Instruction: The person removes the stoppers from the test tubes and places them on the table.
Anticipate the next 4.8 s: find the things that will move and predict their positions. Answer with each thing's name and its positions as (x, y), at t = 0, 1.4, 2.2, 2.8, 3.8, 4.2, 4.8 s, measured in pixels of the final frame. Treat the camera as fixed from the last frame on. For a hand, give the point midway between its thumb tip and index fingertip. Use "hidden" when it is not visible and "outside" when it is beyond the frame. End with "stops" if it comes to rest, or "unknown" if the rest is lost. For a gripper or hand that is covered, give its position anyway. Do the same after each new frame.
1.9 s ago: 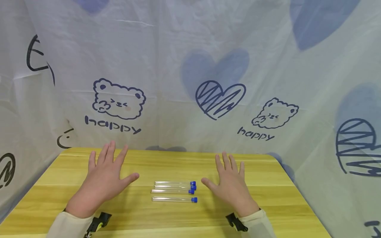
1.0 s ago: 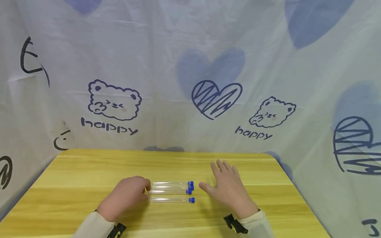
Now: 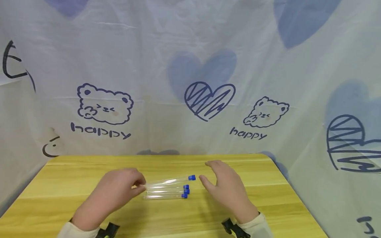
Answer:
clear test tube: (168, 182) (166, 168) (161, 168) (160, 168) (164, 168) stops
blue stopper: (192, 178) (197, 164) (192, 166) stops
left hand: (147, 186) (143, 168) (140, 168) (140, 168) (144, 169) stops
right hand: (201, 168) (192, 162) (188, 164) (187, 166) (190, 165) stops

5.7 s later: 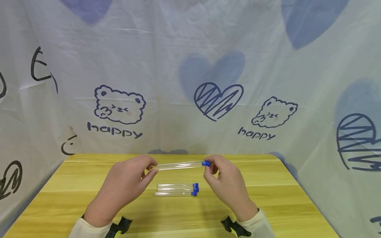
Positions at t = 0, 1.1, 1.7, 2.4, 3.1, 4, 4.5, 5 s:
blue stopper: (206, 163) (206, 167) (206, 164) (203, 167) (205, 167) (203, 171) (204, 165) (200, 169)
left hand: (158, 166) (158, 166) (158, 165) (156, 164) (158, 166) (154, 157) (153, 157) (150, 157)
right hand: (204, 163) (204, 167) (203, 163) (199, 167) (203, 167) (201, 171) (199, 165) (196, 168)

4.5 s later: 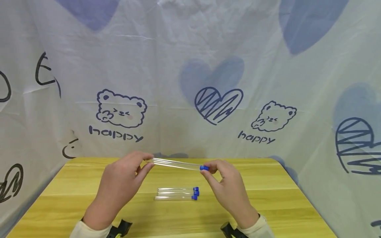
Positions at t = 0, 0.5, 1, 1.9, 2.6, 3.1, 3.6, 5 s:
clear test tube: (175, 164) (171, 166) (173, 162) (171, 184) (169, 201) (176, 202) stops
left hand: (154, 160) (151, 160) (151, 160) (154, 175) (158, 189) (158, 196) (158, 197) (152, 175)

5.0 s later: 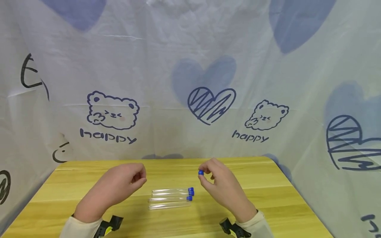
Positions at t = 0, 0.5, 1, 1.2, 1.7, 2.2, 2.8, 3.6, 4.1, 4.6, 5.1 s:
blue stopper: (201, 173) (199, 174) (201, 176) (202, 176) (208, 177) (217, 175) (218, 182) (220, 192) (220, 192) hidden hidden
right hand: (198, 173) (195, 173) (196, 176) (197, 176) (204, 176) (211, 174) (219, 185) (208, 165) (204, 185) (201, 179) (204, 185)

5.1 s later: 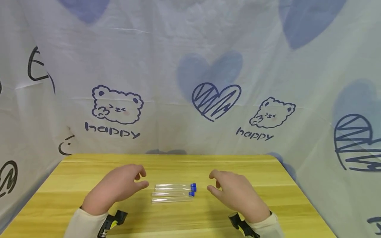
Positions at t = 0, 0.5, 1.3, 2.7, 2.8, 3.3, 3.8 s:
clear test tube: (173, 185) (173, 185) (174, 185) (172, 169) (173, 168) (171, 162) (177, 166)
blue stopper: (193, 185) (193, 185) (193, 184) (192, 165) (193, 163) (196, 157) (206, 164)
left hand: (149, 179) (152, 176) (160, 180) (157, 172) (157, 171) (152, 166) (152, 168)
right hand: (206, 182) (207, 182) (207, 181) (214, 173) (214, 169) (212, 161) (205, 163)

